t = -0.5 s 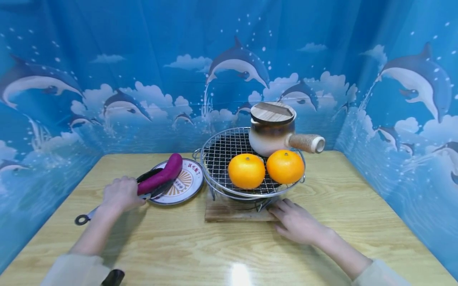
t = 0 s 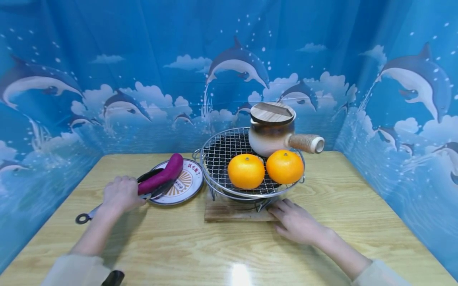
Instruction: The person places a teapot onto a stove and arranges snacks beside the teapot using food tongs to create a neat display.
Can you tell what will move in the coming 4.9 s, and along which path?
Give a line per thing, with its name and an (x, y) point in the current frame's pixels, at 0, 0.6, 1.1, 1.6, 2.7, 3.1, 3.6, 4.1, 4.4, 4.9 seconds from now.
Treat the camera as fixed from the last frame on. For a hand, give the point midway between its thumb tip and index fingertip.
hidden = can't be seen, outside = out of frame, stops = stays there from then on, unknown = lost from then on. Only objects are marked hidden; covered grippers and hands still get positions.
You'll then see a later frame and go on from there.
purple sweet potato: (163, 177) (165, 177) (165, 176) (163, 170) (168, 154) (171, 150) (174, 144) (182, 135) (186, 134) (198, 133)
black and steel food tongs: (140, 191) (140, 192) (139, 191) (135, 187) (138, 173) (139, 169) (142, 162) (148, 154) (152, 154) (161, 151)
left hand: (139, 198) (139, 197) (140, 195) (137, 190) (141, 177) (144, 170) (148, 163) (155, 155) (158, 154) (170, 151)

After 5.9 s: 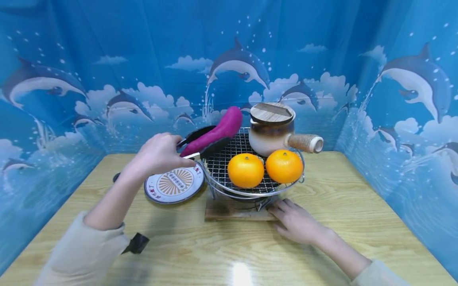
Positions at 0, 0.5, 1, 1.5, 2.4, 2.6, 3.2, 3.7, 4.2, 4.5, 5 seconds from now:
purple sweet potato: (215, 135) (221, 137) (225, 136) (227, 138) stops
black and steel food tongs: (180, 152) (184, 152) (191, 152) (195, 154) (200, 154) (202, 154) (204, 155) (196, 154) (188, 156) (182, 158) (166, 161)
left hand: (189, 155) (192, 156) (198, 158) (202, 161) (206, 162) (207, 162) (209, 163) (203, 163) (193, 156) (189, 153) (174, 153)

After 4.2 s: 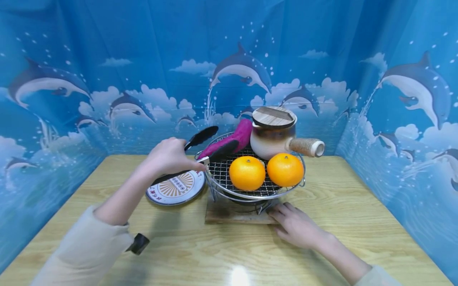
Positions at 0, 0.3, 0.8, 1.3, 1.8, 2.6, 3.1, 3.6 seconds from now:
black and steel food tongs: (190, 157) (184, 159) (168, 162) (156, 166) (147, 180) (152, 207) (161, 223) hidden
left hand: (195, 157) (191, 155) (176, 155) (163, 159) (154, 174) (158, 205) (166, 221) unknown

